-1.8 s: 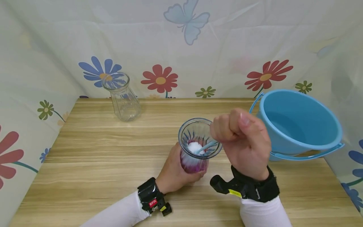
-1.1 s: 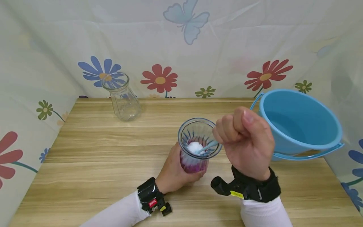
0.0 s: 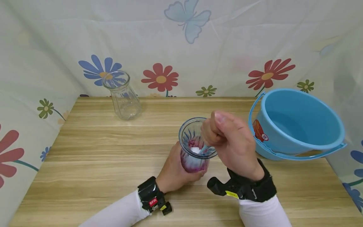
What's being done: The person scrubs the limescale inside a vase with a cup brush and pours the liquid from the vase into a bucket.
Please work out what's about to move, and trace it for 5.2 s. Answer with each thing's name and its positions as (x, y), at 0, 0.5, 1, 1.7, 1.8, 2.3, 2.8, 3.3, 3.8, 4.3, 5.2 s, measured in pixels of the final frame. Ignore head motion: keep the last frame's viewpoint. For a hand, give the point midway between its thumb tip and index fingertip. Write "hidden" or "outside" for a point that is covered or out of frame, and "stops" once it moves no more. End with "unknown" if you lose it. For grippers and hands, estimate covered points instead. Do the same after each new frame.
cup brush with white sponge head and light blue handle: (206, 146) (203, 150) (206, 143) (208, 139) (208, 139) (205, 144) (205, 145) (202, 146) (204, 141) (208, 141) (204, 146)
right hand: (221, 127) (212, 130) (218, 131) (215, 118) (215, 120) (212, 124) (205, 125) (202, 129) (210, 126) (217, 126) (203, 130)

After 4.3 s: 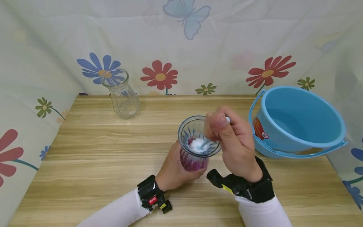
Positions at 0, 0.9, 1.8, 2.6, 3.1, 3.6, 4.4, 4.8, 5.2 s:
right hand: (218, 125) (203, 129) (233, 124) (211, 126) (210, 126) (228, 122) (226, 124) (217, 126) (231, 125)

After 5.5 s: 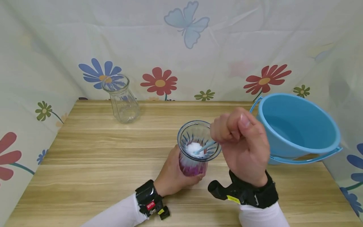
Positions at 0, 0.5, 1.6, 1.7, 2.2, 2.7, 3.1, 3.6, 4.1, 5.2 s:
cup brush with white sponge head and light blue handle: (212, 144) (210, 144) (199, 148) (198, 148) (204, 145) (207, 144) (202, 147) (199, 150) (208, 143) (202, 149)
right hand: (239, 129) (237, 128) (212, 132) (211, 133) (224, 128) (228, 125) (214, 127) (211, 131) (229, 125) (203, 133)

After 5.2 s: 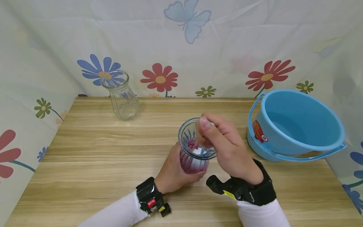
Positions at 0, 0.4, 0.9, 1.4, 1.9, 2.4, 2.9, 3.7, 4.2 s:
cup brush with white sponge head and light blue handle: (203, 148) (201, 151) (204, 146) (206, 144) (200, 148) (203, 144) (205, 142) (202, 143) (208, 140)
right hand: (205, 131) (200, 134) (214, 128) (216, 131) (200, 134) (212, 130) (219, 130) (212, 128) (229, 127)

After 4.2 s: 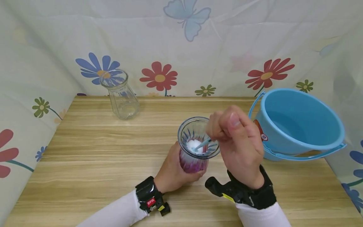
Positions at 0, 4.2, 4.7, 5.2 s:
cup brush with white sponge head and light blue handle: (208, 140) hidden hidden (260, 121)

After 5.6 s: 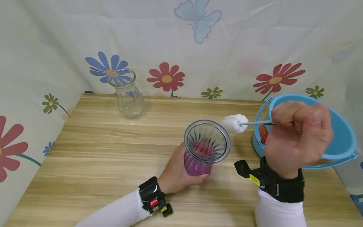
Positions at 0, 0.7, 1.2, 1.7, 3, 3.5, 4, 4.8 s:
cup brush with white sponge head and light blue handle: (259, 123) (252, 120) (249, 117) (247, 115) (244, 116) (243, 124) (242, 134) (238, 140)
right hand: (300, 122) (273, 108) (261, 105) (259, 106) (254, 107) (249, 124) (248, 142) (242, 159)

